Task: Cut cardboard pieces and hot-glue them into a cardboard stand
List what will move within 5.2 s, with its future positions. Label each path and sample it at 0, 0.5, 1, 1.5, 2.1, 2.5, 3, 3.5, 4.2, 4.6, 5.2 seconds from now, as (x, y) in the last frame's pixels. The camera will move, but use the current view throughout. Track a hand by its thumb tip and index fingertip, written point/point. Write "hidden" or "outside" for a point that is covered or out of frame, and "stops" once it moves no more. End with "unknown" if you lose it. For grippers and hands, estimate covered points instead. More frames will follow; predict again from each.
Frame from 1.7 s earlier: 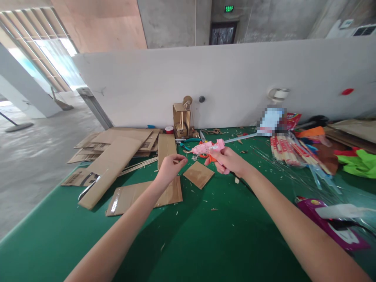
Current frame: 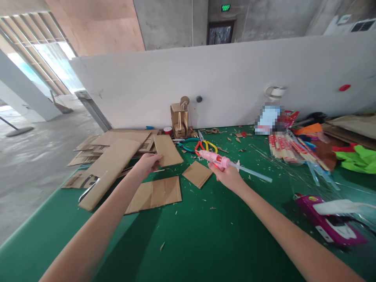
pink hot glue gun: (216, 160) (221, 173) (219, 131) (212, 138) (210, 138) (209, 140) (207, 142) (203, 146) (204, 145) (204, 145) (201, 149)
plain rectangular cardboard strip: (167, 150) (172, 148) (171, 130) (177, 134) (176, 135) (175, 135) (175, 136) (172, 139) (173, 138) (172, 138) (171, 140)
left hand: (164, 156)/(163, 159) (168, 155)/(167, 156) (163, 139)/(163, 138) (168, 142)/(168, 143) (168, 142)/(168, 144) stops
right hand: (208, 165)/(209, 166) (207, 176)/(211, 174) (208, 138)/(211, 143) (200, 144)/(200, 142) (199, 145)/(199, 143) (199, 146)/(200, 146) (196, 149)/(200, 148) (193, 152)/(199, 153) (194, 150)/(198, 152) (194, 150)/(199, 153) (192, 154)/(197, 156)

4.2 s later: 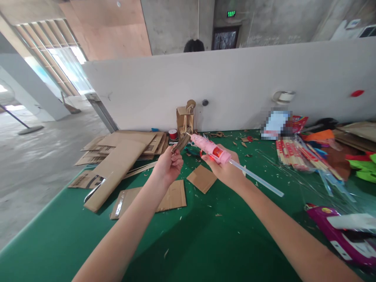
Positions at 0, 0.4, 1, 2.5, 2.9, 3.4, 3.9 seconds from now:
pink hot glue gun: (212, 150) (212, 150) (209, 154) (205, 161) (202, 163) (204, 160) (201, 165)
plain rectangular cardboard strip: (183, 143) (182, 142) (181, 144) (177, 149) (175, 149) (177, 148) (175, 150)
right hand: (203, 155)/(206, 157) (203, 155)/(207, 157) (200, 159)/(205, 160) (196, 165)/(202, 167) (194, 168)/(200, 168) (195, 166)/(200, 167) (193, 169)/(198, 170)

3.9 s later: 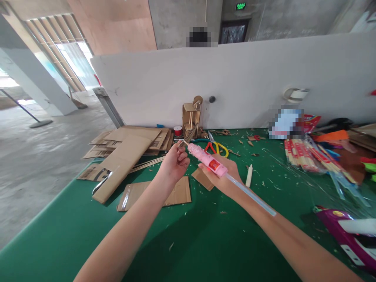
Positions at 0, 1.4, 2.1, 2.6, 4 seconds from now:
pink hot glue gun: (209, 161) (215, 154) (217, 154) (223, 146) (262, 121)
plain rectangular cardboard strip: (182, 146) (186, 143) (187, 142) (188, 142) (185, 126)
left hand: (182, 143)/(179, 147) (182, 144)/(179, 148) (182, 145)/(179, 150) (183, 145)/(179, 151) (190, 152)/(178, 130)
right hand: (201, 165)/(205, 166) (207, 159)/(214, 162) (208, 159)/(213, 158) (214, 151)/(218, 154) (252, 126)/(242, 135)

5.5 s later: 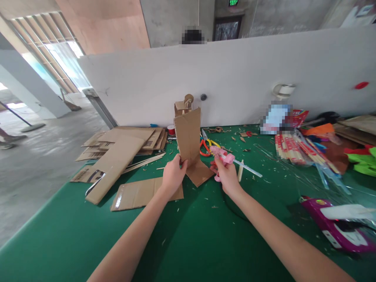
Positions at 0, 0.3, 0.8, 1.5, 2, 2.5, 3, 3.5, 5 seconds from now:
plain rectangular cardboard strip: (189, 137) (187, 137) (186, 137) (188, 138) (188, 138) (187, 137) (187, 137) (188, 138) (203, 130)
small square cardboard piece: (199, 173) (199, 173) (199, 173) (199, 173) (199, 173) (199, 173) (199, 173) (199, 173) (187, 166)
short pale wooden stick: (240, 171) (240, 171) (240, 171) hidden hidden (259, 166) stops
left hand: (185, 161)/(185, 162) (185, 161)/(185, 162) (185, 161)/(184, 162) (184, 162)/(183, 162) (185, 162)/(183, 163) (184, 162)/(182, 162) (184, 162)/(182, 163) (184, 162)/(182, 163) (182, 151)/(181, 153)
right hand: (215, 155)/(213, 158) (215, 155)/(213, 158) (214, 155)/(212, 159) (225, 165)/(223, 157) (231, 164)/(229, 153) (230, 158)/(236, 150) (217, 155)/(215, 150) (200, 158)/(196, 159) (215, 147)/(229, 118)

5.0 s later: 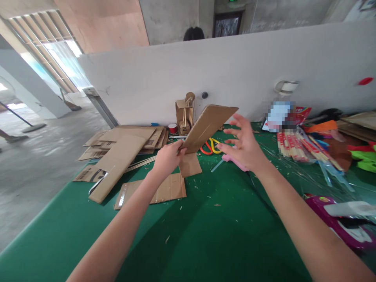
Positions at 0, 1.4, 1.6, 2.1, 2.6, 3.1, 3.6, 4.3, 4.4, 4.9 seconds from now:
plain rectangular cardboard strip: (206, 128) (196, 163) (198, 170) (196, 174) (195, 171) (196, 169) (201, 167) (204, 165) stops
small square cardboard piece: (190, 164) (168, 153) (172, 152) (178, 151) (178, 151) (178, 151) (177, 154) stops
left hand: (184, 150)/(183, 151) (166, 151)/(168, 153) (169, 152)/(173, 151) (175, 149)/(182, 146) (182, 149)/(184, 146) (184, 148)/(183, 147) (179, 148)/(179, 149) stops
right hand: (218, 145)/(232, 116) (214, 177)/(210, 169) (210, 190)/(206, 174) (204, 198)/(195, 174) (206, 197)/(197, 174) (205, 196)/(197, 174) (213, 186)/(202, 168) (218, 178)/(211, 165) stops

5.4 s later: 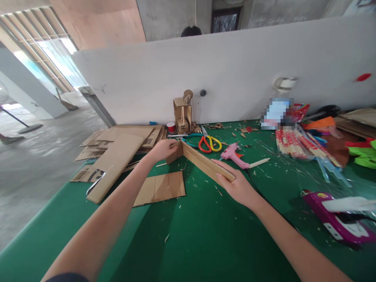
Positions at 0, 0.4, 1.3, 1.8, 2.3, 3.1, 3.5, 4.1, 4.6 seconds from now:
pink hot glue gun: (233, 154) (233, 154) (233, 154) (233, 154) (233, 154) (232, 150) (222, 155) (196, 161) (194, 161)
plain rectangular cardboard strip: (204, 164) (215, 143) (197, 134) (192, 135) (190, 134) stops
small square cardboard piece: (175, 153) (184, 152) (192, 171) (194, 173) (194, 170) (197, 171) (198, 172) (197, 175) (196, 175)
left hand: (177, 148)/(175, 150) (185, 145)/(185, 147) (189, 156)/(191, 150) (188, 158)/(188, 159) (187, 157)/(187, 158) (187, 158)/(187, 156) (187, 150)/(188, 146) (186, 150)/(186, 151) (186, 150)/(186, 151)
right hand: (219, 173)/(210, 161) (232, 143)/(226, 129) (195, 115)/(192, 100) (193, 185)/(192, 182) (193, 180)/(189, 177) (235, 159)/(237, 150) (223, 163)/(218, 162) (195, 167)/(191, 167) (194, 167)/(192, 168)

